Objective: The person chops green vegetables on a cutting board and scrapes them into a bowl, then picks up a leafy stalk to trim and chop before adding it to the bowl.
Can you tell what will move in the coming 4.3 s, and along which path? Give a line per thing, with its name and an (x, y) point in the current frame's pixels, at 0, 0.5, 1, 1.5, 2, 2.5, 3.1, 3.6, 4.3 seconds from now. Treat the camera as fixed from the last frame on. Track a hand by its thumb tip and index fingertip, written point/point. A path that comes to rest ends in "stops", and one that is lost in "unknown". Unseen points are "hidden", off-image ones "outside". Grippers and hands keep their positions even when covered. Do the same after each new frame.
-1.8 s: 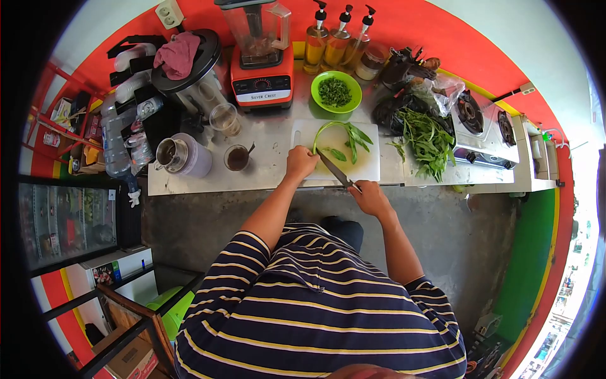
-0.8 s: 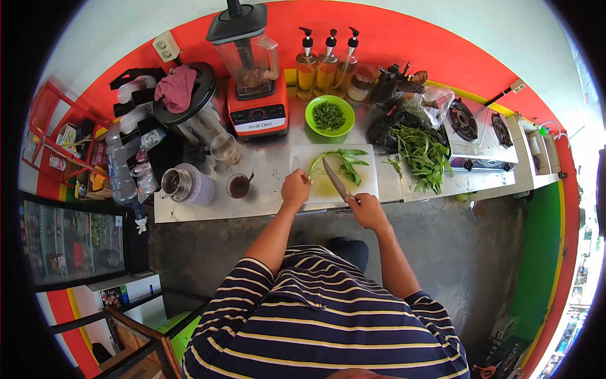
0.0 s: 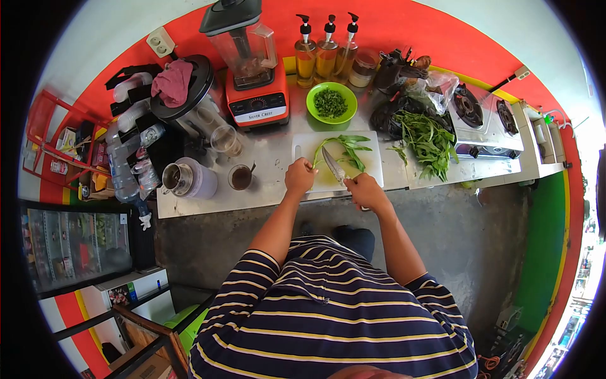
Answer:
kitchen knife with dark handle: (339, 174) (338, 173) (345, 182) (336, 178) (335, 180) (334, 180) (337, 184) (331, 163) (338, 164)
leafy green stalk: (329, 140) (330, 139) (319, 142) (317, 139) (317, 140) (317, 138) (311, 139) (316, 143) (309, 127)
left hand: (316, 169)/(309, 166) (314, 167)/(308, 166) (307, 166)/(307, 168) (309, 166)/(309, 170) (310, 166)/(309, 169) (311, 166)/(310, 169) (301, 167)/(300, 170) (302, 170)/(302, 173) (301, 157)/(304, 159)
right hand: (346, 177)/(353, 193) (343, 181)/(351, 183) (352, 187)/(361, 200) (342, 186)/(350, 196) (341, 186)/(350, 193) (338, 191)/(345, 194) (345, 193)/(353, 196) (334, 171)/(341, 178) (343, 175)/(349, 181)

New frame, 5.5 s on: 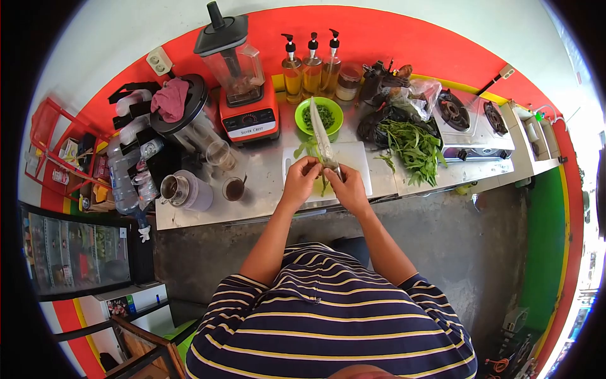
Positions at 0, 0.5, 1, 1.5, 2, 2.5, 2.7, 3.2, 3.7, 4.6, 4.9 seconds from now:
kitchen knife with dark handle: (325, 145) (308, 157) (302, 153) (295, 150) (330, 167) (353, 163) (355, 164) (314, 150) (305, 140) (305, 134) (308, 133)
leafy green stalk: (315, 157) (313, 152) (310, 151) (296, 150) (289, 147) (305, 141) (308, 139) (317, 138) (309, 148) (314, 142) (316, 144)
left hand: (322, 163)/(323, 164) (315, 158)/(317, 156) (311, 159)/(313, 153) (302, 160)/(306, 156) (288, 153)/(293, 152) (302, 155)/(304, 147) (310, 159)/(311, 147) (317, 159)/(318, 153) (315, 159)/(315, 149) (314, 157)/(315, 145) (315, 157)/(314, 142)
right hand: (327, 169)/(330, 177) (324, 174)/(324, 155) (315, 169)/(317, 148) (305, 165)/(307, 150) (326, 172)/(330, 165) (358, 174)/(356, 171) (361, 180)/(359, 168) (332, 169)/(333, 145) (317, 162)/(321, 136) stops

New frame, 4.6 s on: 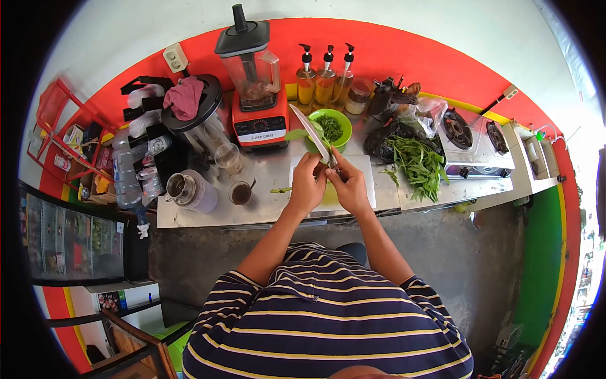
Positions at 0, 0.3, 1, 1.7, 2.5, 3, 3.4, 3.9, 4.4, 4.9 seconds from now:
kitchen knife with dark handle: (318, 143) (321, 143) (336, 164) (321, 155) (316, 153) (322, 168) (320, 187) (353, 185) (324, 185) (324, 187)
leafy green stalk: (327, 152) (327, 154) (305, 156) (309, 153) (314, 165) (299, 187) (290, 191) (284, 183) (283, 200) (296, 197)
bunch of cut green leaves: (335, 174) (335, 174) (335, 174) (335, 174) (335, 174) (318, 169) (330, 177) (330, 177) (314, 176) (311, 174)
left hand: (326, 167)/(327, 155) (326, 167)/(326, 152) (304, 162)/(305, 150) (305, 159)/(308, 157) (313, 163)/(315, 162) (308, 175)/(309, 174) (298, 171)/(300, 171) (287, 168)/(289, 166) (283, 184)/(286, 178) (297, 187)/(296, 185)
right hand: (328, 170)/(333, 146) (329, 169)/(334, 148) (336, 175)/(339, 164) (332, 176)/(328, 162) (321, 171)/(321, 151) (323, 174)/(328, 175) (324, 188)/(329, 190) (353, 189)/(356, 185) (328, 195)/(329, 190) (332, 189)/(333, 188)

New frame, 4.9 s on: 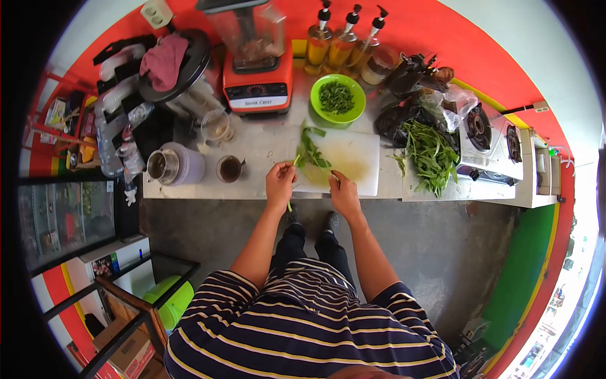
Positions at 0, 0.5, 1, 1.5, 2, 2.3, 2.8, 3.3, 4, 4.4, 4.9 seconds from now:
kitchen knife with dark handle: (324, 169) (398, 151) (420, 149) (381, 161) (370, 142) (381, 139) (369, 144) (349, 147) (340, 158) (354, 161) (363, 165)
leafy green stalk: (292, 176) (360, 174) (376, 162) (386, 144) (390, 141) (393, 139) (383, 142) (353, 154) (343, 161) (346, 161) (333, 156)
left hand: (294, 165)/(293, 162) (363, 176)/(363, 169) (368, 181)/(366, 172) (367, 172)/(369, 158) (363, 160)/(370, 149) (360, 153)/(367, 142) (356, 151)/(359, 147) (345, 156)/(347, 154) (341, 166)/(338, 167) (339, 162)/(339, 163) (333, 158)/(335, 157)
right hand: (333, 173)/(334, 170) (380, 162)/(377, 168) (415, 165)/(400, 167) (397, 181)/(387, 157) (383, 163)/(373, 144) (388, 161)/(375, 142) (377, 153)/(363, 141) (357, 155)/(354, 156) (348, 166)/(346, 171) (365, 168)/(364, 167) (373, 162)/(362, 175)

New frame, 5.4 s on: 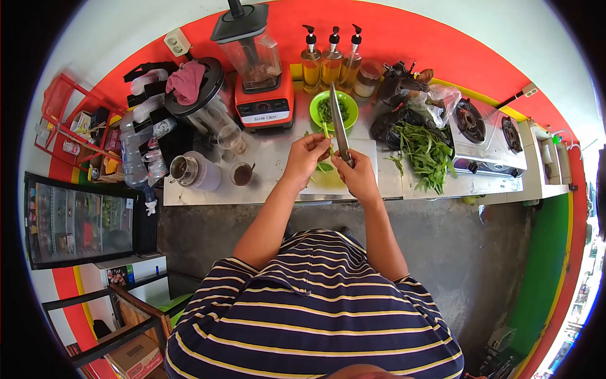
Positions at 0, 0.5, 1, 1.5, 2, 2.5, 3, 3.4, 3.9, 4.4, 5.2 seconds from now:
kitchen knife with dark handle: (341, 135) (330, 148) (310, 148) (312, 148) (308, 148) (308, 149) (306, 150) (306, 152) (308, 152) (309, 151) (314, 137)
leafy green stalk: (327, 135) (315, 130) (317, 128) (316, 124) (310, 126) (311, 129) (313, 133) (314, 137) (321, 143) (322, 141) (332, 138)
left hand: (327, 139)/(331, 137) (318, 137)/(323, 137) (314, 129)/(319, 130) (314, 131)/(321, 130) (308, 130)/(314, 128) (309, 134)/(315, 129) (311, 140)/(322, 137) (298, 121)/(308, 124) (316, 130)/(321, 136) (311, 122)/(317, 123) (335, 148)/(334, 156)
right hand: (333, 156)/(334, 157) (338, 154)/(338, 146) (328, 161)/(331, 136) (329, 161)/(331, 136) (325, 162)/(327, 135) (325, 163)/(328, 135) (323, 162)/(324, 135) (324, 165)/(323, 140) (327, 166)/(327, 139) (328, 166)/(329, 134) (337, 160)/(344, 130)

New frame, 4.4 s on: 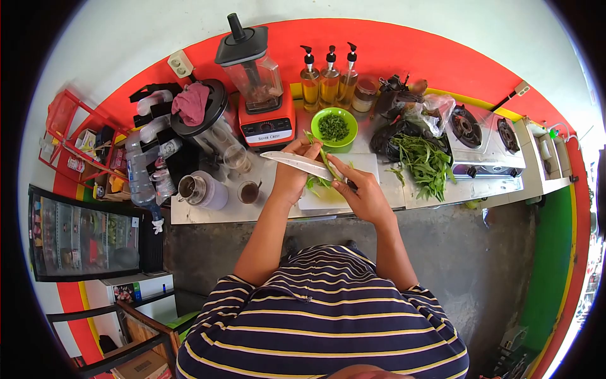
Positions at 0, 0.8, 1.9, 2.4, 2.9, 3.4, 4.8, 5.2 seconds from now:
kitchen knife with dark handle: (313, 168) (318, 154) (370, 160) (405, 170) (417, 176) (351, 170) (325, 171) (322, 178)
leafy green stalk: (325, 157) (335, 154) (322, 176) (318, 182) (318, 182) (318, 182) (318, 182) hidden
short green stem piece: hidden hidden (352, 176) (356, 175) (370, 170) (357, 144) (317, 144) (310, 148)
left hand: (315, 140)/(320, 141) (338, 164)/(337, 171) (320, 183)/(313, 186) (352, 175)/(344, 170) (361, 173)/(359, 174) (345, 151)/(349, 150) (314, 151)/(319, 151) (311, 155)/(317, 155)
right hand: (333, 181)/(331, 151) (340, 175)/(345, 146) (376, 176)/(380, 167) (408, 186)/(414, 177) (422, 196)/(429, 186) (369, 185)/(369, 171) (345, 184)/(344, 166) (342, 189)/(341, 172)

